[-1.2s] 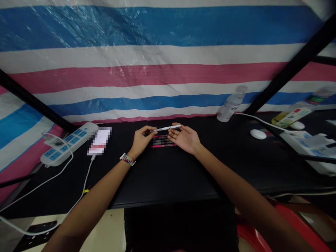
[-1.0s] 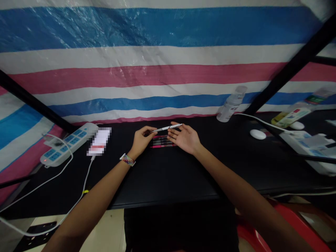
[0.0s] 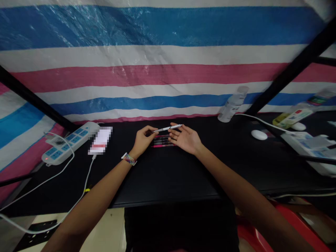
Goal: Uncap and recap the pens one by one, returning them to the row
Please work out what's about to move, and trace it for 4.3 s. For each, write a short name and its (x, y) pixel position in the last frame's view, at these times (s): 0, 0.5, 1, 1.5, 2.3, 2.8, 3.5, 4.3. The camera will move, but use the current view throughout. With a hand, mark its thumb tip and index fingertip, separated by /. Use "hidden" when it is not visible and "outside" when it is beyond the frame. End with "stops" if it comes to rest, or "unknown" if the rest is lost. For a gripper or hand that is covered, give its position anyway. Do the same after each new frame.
white pen: (168, 128) (169, 128) (170, 127) (169, 128) (168, 128) (165, 130) (165, 133) (165, 136)
right hand: (180, 124)/(173, 123) (180, 125)/(176, 124) (183, 122)/(177, 122) (181, 123)/(177, 122) (179, 123)/(176, 122) (174, 130)/(173, 129) (173, 135)/(169, 135) (172, 132)/(167, 128)

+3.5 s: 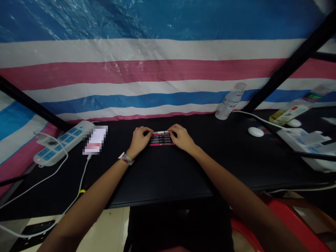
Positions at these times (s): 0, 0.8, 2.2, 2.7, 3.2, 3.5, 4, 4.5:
red pen: (161, 144) (161, 144) (158, 149) (158, 147) (160, 131) stops
left hand: (151, 132)/(153, 132) (152, 127)/(156, 127) (151, 126)/(155, 129) (156, 132)/(157, 133) (157, 132)/(157, 132) (153, 129)/(152, 139) (153, 130)/(153, 131) (153, 129)/(153, 135)
right hand: (170, 134)/(166, 134) (169, 131)/(164, 126) (160, 148)/(160, 150) (162, 146)/(161, 148) (168, 128)/(168, 130) (167, 130)/(166, 128) (170, 130)/(168, 126) (169, 129)/(169, 125)

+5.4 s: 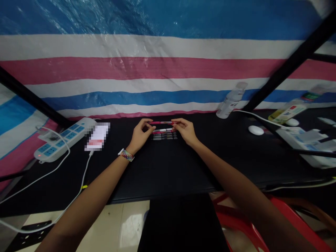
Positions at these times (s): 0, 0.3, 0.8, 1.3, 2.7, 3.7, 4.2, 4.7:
right hand: (172, 124)/(171, 121) (171, 125)/(170, 122) (174, 125)/(173, 122) (180, 123)/(178, 120) (185, 124)/(183, 121) (184, 124)/(182, 121) (178, 127)/(176, 125) (175, 128)/(172, 125)

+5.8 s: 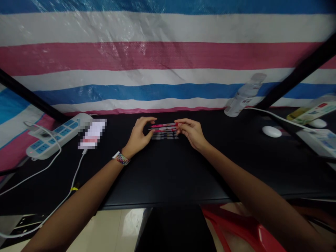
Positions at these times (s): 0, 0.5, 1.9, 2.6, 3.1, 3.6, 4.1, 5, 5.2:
left hand: (156, 128)/(157, 120) (154, 126)/(154, 120) (159, 130)/(159, 128) (157, 128)/(158, 127) stops

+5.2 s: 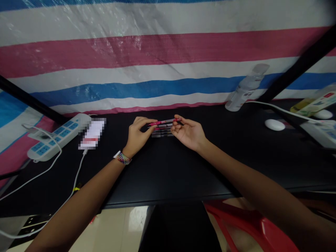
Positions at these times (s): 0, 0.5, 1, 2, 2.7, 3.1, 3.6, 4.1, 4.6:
left hand: (157, 125)/(158, 122) (157, 125)/(158, 122) (156, 125)/(159, 122) (153, 121)/(156, 117) (152, 123)/(155, 122) (153, 123)/(155, 124) (152, 117)/(154, 112) (153, 119)/(157, 118) (154, 120)/(158, 120)
right hand: (180, 118)/(177, 115) (182, 119)/(177, 115) (183, 118)/(177, 114) (177, 117)/(176, 115) (178, 123)/(172, 122) (178, 124)/(172, 123) (175, 118)/(170, 111) (174, 119)/(170, 113) (173, 120)/(167, 117)

